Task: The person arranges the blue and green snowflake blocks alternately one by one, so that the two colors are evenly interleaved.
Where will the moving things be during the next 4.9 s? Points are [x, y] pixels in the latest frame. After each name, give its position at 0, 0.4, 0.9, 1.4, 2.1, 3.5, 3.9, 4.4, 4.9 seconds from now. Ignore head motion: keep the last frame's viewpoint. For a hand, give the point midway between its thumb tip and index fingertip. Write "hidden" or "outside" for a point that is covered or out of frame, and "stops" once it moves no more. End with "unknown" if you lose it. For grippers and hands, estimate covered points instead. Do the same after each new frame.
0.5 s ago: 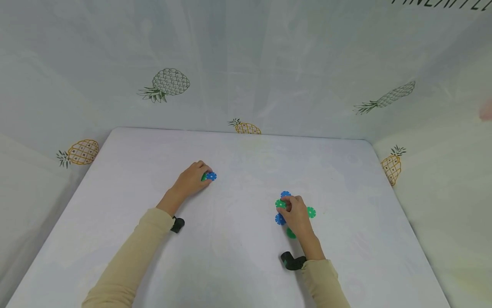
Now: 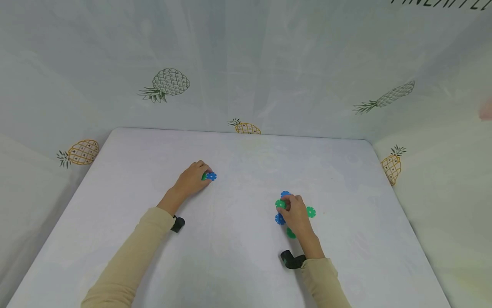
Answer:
green snowflake block: [281, 204] [281, 204] [277, 203] [259, 194] [233, 182] [223, 176] stops
right hand: [282, 207] [282, 207] [280, 203] [262, 193] [234, 182] [223, 176] stops

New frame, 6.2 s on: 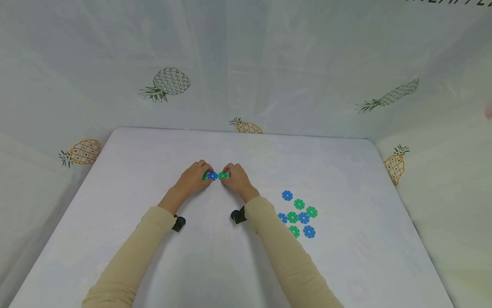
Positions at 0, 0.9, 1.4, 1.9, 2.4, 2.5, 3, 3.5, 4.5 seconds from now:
right hand: [223, 177] [228, 174] [255, 184] [277, 201] [284, 213] [285, 214] [285, 221] stops

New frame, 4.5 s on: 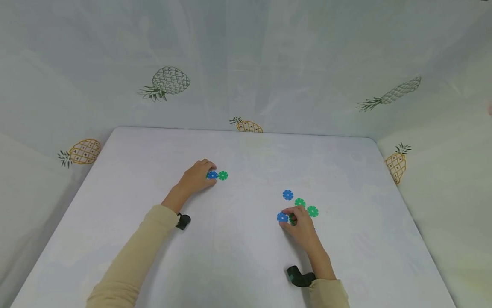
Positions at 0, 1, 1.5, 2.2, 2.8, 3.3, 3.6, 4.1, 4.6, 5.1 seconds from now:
blue snowflake block: [282, 217] [283, 217] [283, 217] [282, 217] [280, 214] [280, 214] [280, 213] [279, 212] [268, 202] [251, 188]
right hand: [284, 221] [285, 221] [285, 221] [285, 221] [285, 221] [285, 218] [284, 218] [284, 216] [271, 205] [254, 189]

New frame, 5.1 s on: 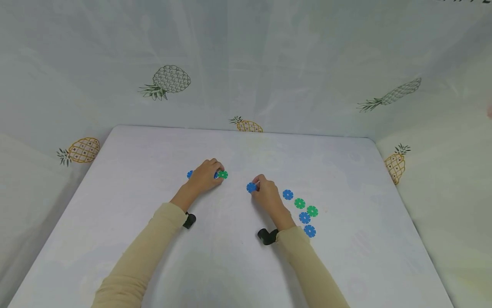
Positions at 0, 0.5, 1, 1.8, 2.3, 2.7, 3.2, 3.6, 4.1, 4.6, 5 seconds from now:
blue snowflake block: [251, 187] [238, 178] [233, 175] stops
right hand: [254, 189] [239, 178] [235, 176] [235, 176] [235, 176] [235, 176] [235, 176] [236, 176] [243, 178] [264, 188] [283, 194]

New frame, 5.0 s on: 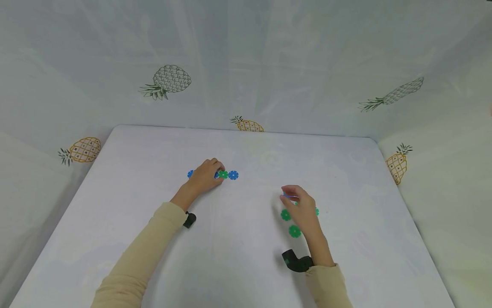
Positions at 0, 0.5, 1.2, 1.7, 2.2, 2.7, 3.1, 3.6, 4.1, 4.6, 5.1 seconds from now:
right hand: [283, 195] [295, 207] [292, 219] stops

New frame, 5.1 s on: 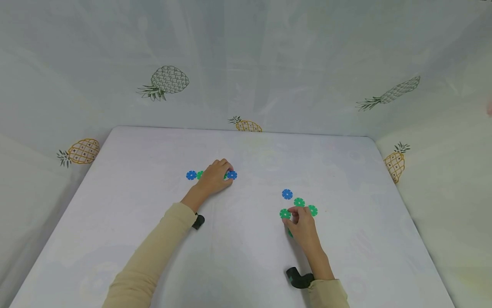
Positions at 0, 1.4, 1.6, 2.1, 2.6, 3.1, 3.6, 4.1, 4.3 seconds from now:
green snowflake block: [285, 214] [279, 210] [274, 204] [263, 196] [255, 187] [247, 180] [243, 176] stops
right hand: [289, 219] [283, 211] [278, 205] [266, 195] [258, 187] [250, 179] [246, 175] stops

